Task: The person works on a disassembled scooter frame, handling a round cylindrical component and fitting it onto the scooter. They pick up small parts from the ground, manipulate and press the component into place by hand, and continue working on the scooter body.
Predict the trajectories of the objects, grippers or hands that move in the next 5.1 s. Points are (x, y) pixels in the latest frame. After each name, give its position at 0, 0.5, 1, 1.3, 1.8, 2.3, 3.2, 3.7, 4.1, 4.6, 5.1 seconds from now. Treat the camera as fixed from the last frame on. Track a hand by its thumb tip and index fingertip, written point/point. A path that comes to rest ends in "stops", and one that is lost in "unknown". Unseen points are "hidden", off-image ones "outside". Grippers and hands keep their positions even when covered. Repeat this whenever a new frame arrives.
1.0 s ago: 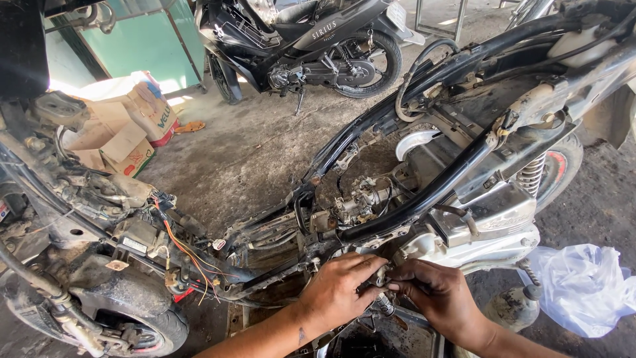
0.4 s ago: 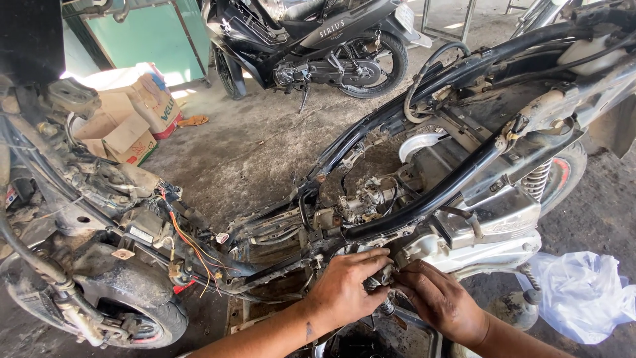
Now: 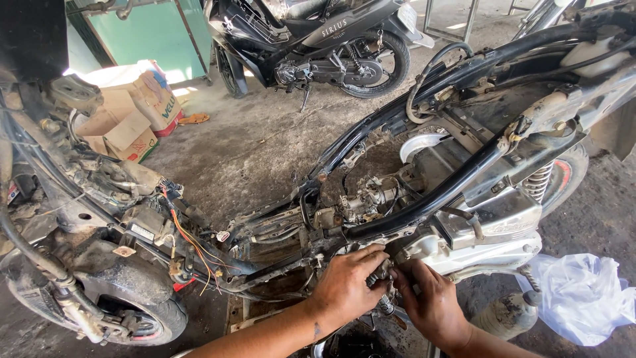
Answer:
left hand: (388, 286)/(386, 256) (373, 276)/(383, 252) (383, 281)/(386, 253) (382, 280)/(384, 253) (384, 280)/(384, 250) (379, 279)/(383, 255) (392, 281)/(390, 255) (384, 277)/(386, 248) (390, 278)/(389, 249) (390, 275)/(386, 251) (388, 280)/(386, 253)
right hand: (396, 277)/(398, 273) (398, 265)/(392, 273) (399, 267)/(394, 270) (397, 273)/(397, 267) (396, 281)/(396, 267) (393, 274)/(396, 275) (403, 282)/(400, 267) (399, 259)/(391, 266) (399, 267)/(400, 264) (401, 275)/(398, 263) (398, 278)/(393, 264)

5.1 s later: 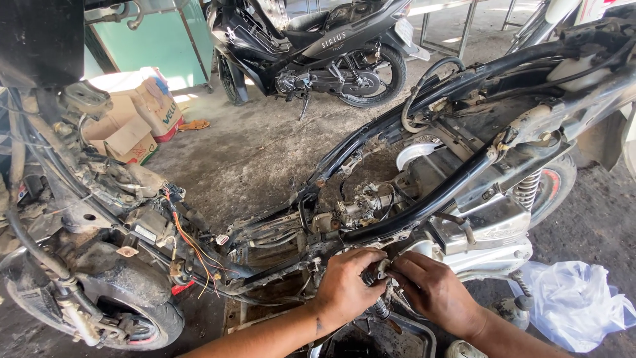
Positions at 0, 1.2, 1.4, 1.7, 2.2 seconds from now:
small round cylindrical metal component: (380, 268) (377, 259) (376, 256) (381, 254) (389, 254)
left hand: (387, 281)/(385, 255) (385, 276)/(383, 254) (385, 269)/(381, 249) (391, 267)/(385, 251) (398, 267)/(398, 260)
right hand: (397, 278)/(392, 265) (390, 285)/(387, 256) (387, 291)/(384, 244) (394, 282)/(388, 244) (403, 273)/(398, 253)

